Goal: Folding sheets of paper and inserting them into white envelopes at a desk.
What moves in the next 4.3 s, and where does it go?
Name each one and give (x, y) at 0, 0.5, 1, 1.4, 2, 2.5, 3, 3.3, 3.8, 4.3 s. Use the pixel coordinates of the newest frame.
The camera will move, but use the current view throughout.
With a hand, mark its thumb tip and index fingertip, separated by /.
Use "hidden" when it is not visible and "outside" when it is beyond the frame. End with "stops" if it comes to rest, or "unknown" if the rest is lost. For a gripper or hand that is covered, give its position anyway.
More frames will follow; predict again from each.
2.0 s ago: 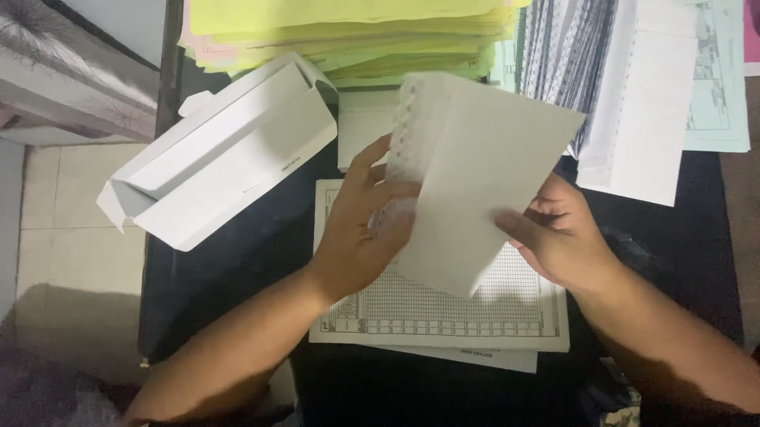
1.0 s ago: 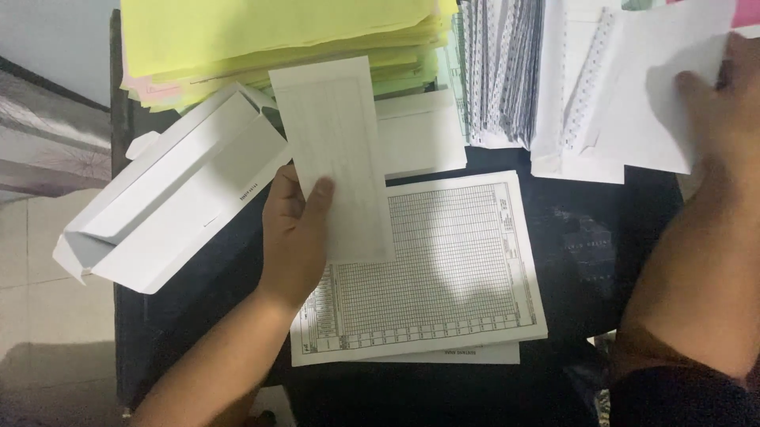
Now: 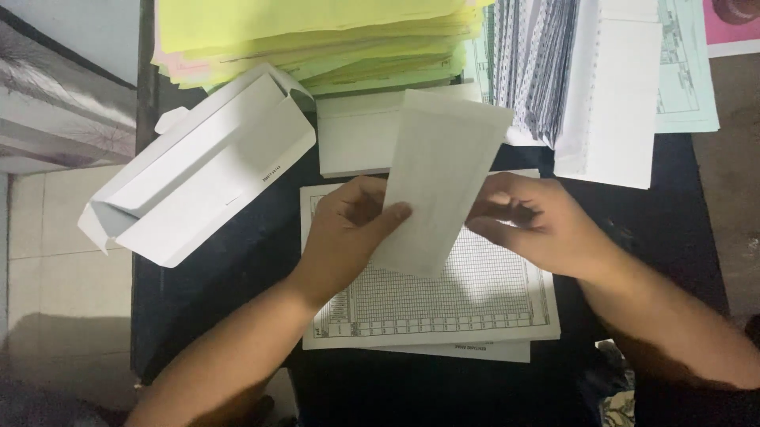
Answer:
sheet printed with two forms: (439, 184) (447, 198) (450, 194) (449, 172) (441, 191) (439, 174) (457, 181) (440, 269) (433, 258) (431, 260)
left hand: (407, 207)/(402, 197) (413, 220)/(406, 208) (442, 260)/(426, 217) (371, 195)/(360, 176) (399, 230)/(428, 206) (314, 176)/(326, 183) (286, 185)/(285, 218) (317, 257)/(319, 241) (368, 274)/(333, 230) (367, 289)/(321, 212)
right hand: (472, 222)/(459, 204) (462, 229)/(455, 210) (448, 235)/(439, 217) (499, 200)/(492, 176) (461, 236)/(451, 208) (600, 172)/(605, 175) (640, 150)/(650, 186) (552, 227)/(568, 256) (522, 251)/(547, 198) (455, 305)/(442, 238)

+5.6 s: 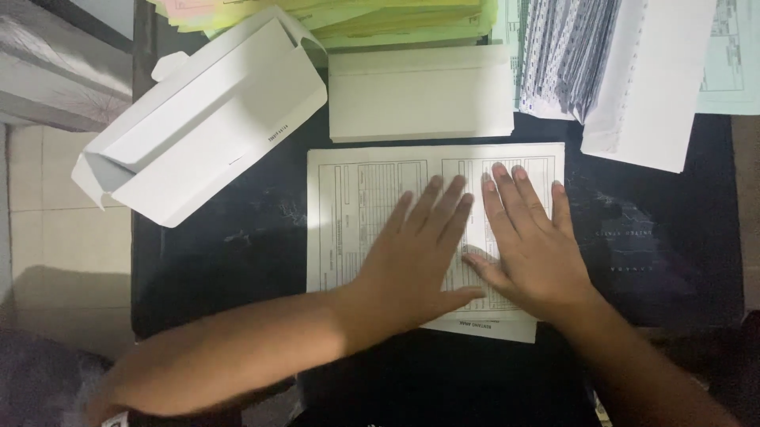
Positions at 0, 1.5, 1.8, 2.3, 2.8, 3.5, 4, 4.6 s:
sheet printed with two forms: (436, 232) (421, 232) (418, 231) (423, 233) (432, 233) (437, 232) (451, 236) (451, 236)
left hand: (480, 288)/(463, 194) (393, 296)/(382, 174) (391, 297)/(377, 171) (374, 297)/(344, 170) (441, 291)/(433, 187) (371, 307)/(331, 182) (367, 310)/(322, 182) (432, 199)/(437, 159)
right hand: (466, 256)/(485, 183) (455, 291)/(433, 189) (443, 282)/(442, 180) (491, 256)/(504, 166) (491, 257)/(505, 166) (493, 251)/(516, 164) (533, 232)/(571, 161) (492, 139)/(476, 120)

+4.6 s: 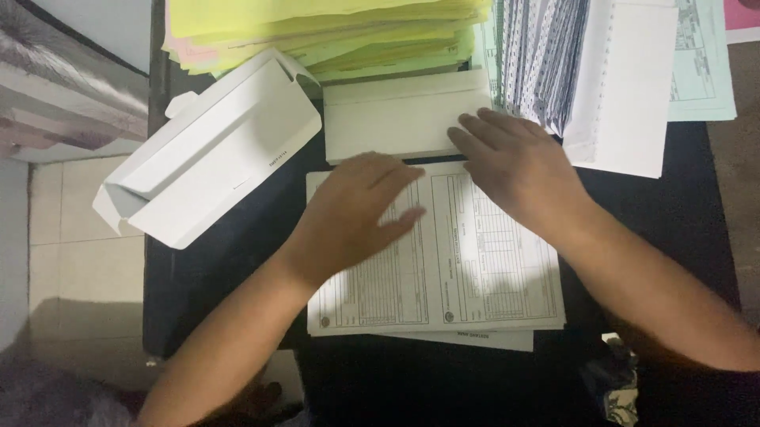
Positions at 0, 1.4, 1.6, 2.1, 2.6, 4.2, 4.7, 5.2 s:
white envelope with patterned flap: (408, 115) (490, 132) (472, 148) (450, 155) (441, 152) (622, 69) stops
sheet printed with a dense grid: hidden hidden hidden (397, 139) (388, 146) (358, 144) (409, 147) (447, 166)
left hand: (420, 215)/(422, 177) (451, 256)/(448, 181) (422, 214)/(412, 152) (398, 205)/(391, 185) (377, 175)/(380, 171) (321, 158)/(333, 147) (382, 179)/(381, 166) (409, 198)/(389, 172)
right hand: (472, 157)/(456, 141) (463, 188)/(440, 173) (458, 199)/(431, 172) (452, 201)/(449, 175) (463, 191)/(464, 163) (678, 68)/(698, 54) (584, 129)/(570, 124) (461, 215)/(478, 214)

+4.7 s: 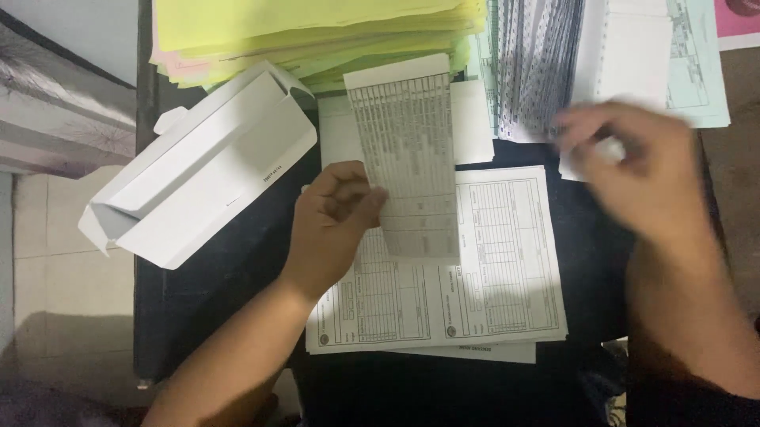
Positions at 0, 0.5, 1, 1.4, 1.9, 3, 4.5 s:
sheet printed with a dense grid: (407, 160) (445, 178) (447, 190) (434, 185) (440, 185) (428, 146) (424, 260)
left hand: (380, 193)/(379, 179) (408, 213)/(387, 186) (444, 267)/(424, 193) (388, 209)/(365, 185) (447, 273)/(432, 205) (289, 155)/(285, 201) (396, 282)/(367, 221)
right hand: (583, 140)/(569, 135) (461, 228)/(478, 227) (433, 254)/(432, 219) (432, 249)/(431, 214) (428, 282)/(442, 261) (594, 121)/(588, 144) (476, 275)/(481, 209)

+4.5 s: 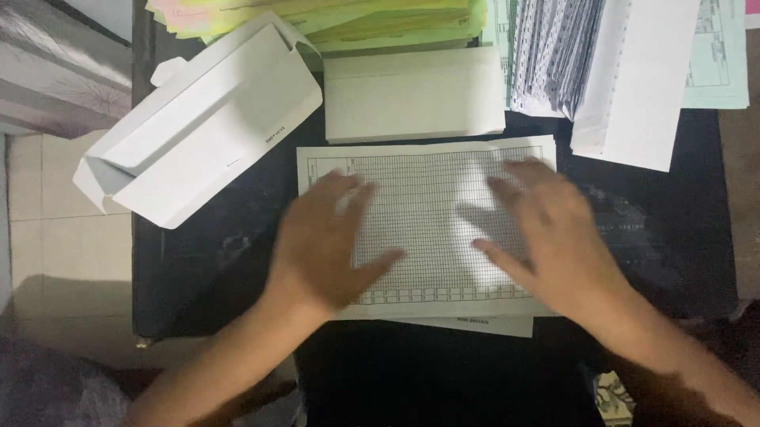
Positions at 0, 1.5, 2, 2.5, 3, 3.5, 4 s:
left hand: (398, 250)/(371, 187) (409, 267)/(361, 166) (389, 257)/(325, 169) (379, 249)/(331, 168) (382, 248)/(342, 173) (384, 247)/(338, 170) (447, 267)/(439, 184)
right hand: (479, 245)/(489, 179) (446, 250)/(468, 163) (491, 222)/(525, 155) (505, 244)/(513, 181) (495, 239)/(516, 179) (468, 237)/(480, 170) (466, 239)/(478, 171)

